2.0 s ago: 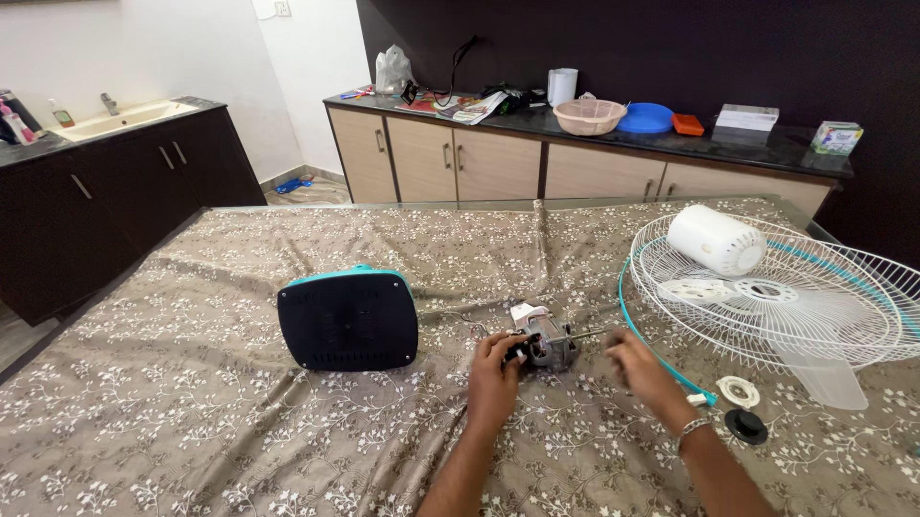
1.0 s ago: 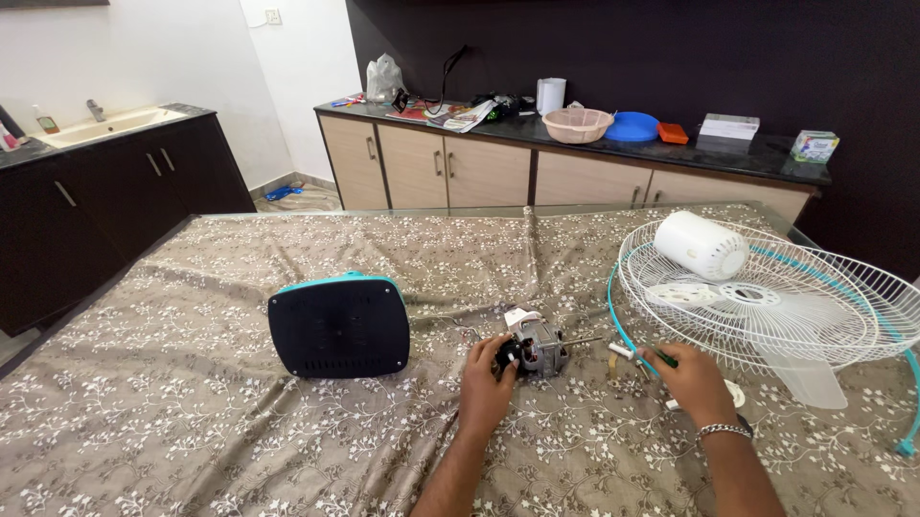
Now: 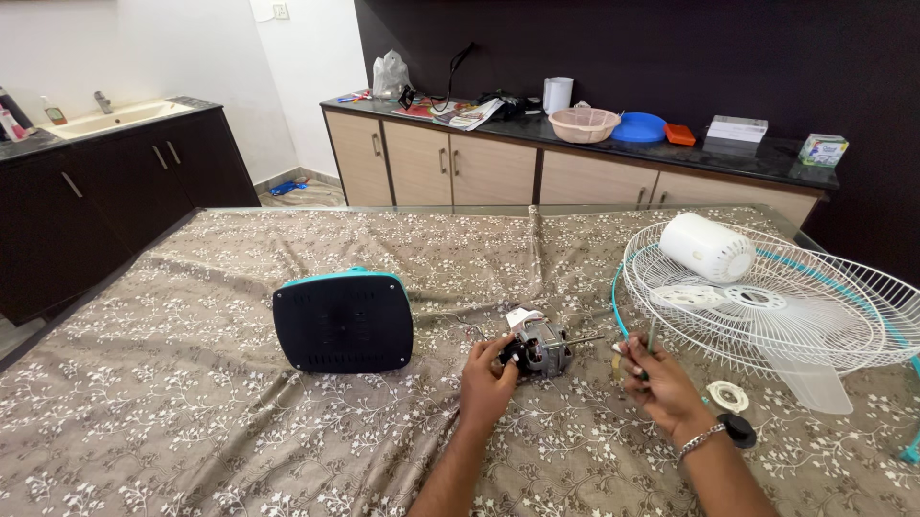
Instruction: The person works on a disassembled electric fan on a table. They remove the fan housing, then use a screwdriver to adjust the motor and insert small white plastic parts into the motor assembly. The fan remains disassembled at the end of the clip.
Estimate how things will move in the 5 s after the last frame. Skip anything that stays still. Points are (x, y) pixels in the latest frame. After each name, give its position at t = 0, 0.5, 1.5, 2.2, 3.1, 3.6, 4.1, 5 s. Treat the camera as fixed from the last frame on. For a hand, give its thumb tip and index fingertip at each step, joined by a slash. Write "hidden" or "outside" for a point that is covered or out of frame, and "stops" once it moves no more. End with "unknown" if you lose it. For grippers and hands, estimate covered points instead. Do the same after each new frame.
green and black screwdriver: (650, 346) (605, 366) (537, 374) (537, 376) (575, 374) (574, 373) (564, 372) (551, 386)
left hand: (513, 364)/(511, 335) (515, 369)/(515, 339) (511, 383)/(522, 342) (516, 380)/(525, 343) (523, 379)/(525, 346) (531, 391)/(530, 347) (523, 384)/(528, 345) (519, 381)/(519, 343)
right hand: (635, 339)/(624, 347) (587, 364)/(578, 360) (525, 380)/(523, 375) (524, 378)/(525, 375) (554, 374)/(572, 361) (569, 376)/(577, 360) (548, 379)/(561, 367) (544, 393)/(547, 380)

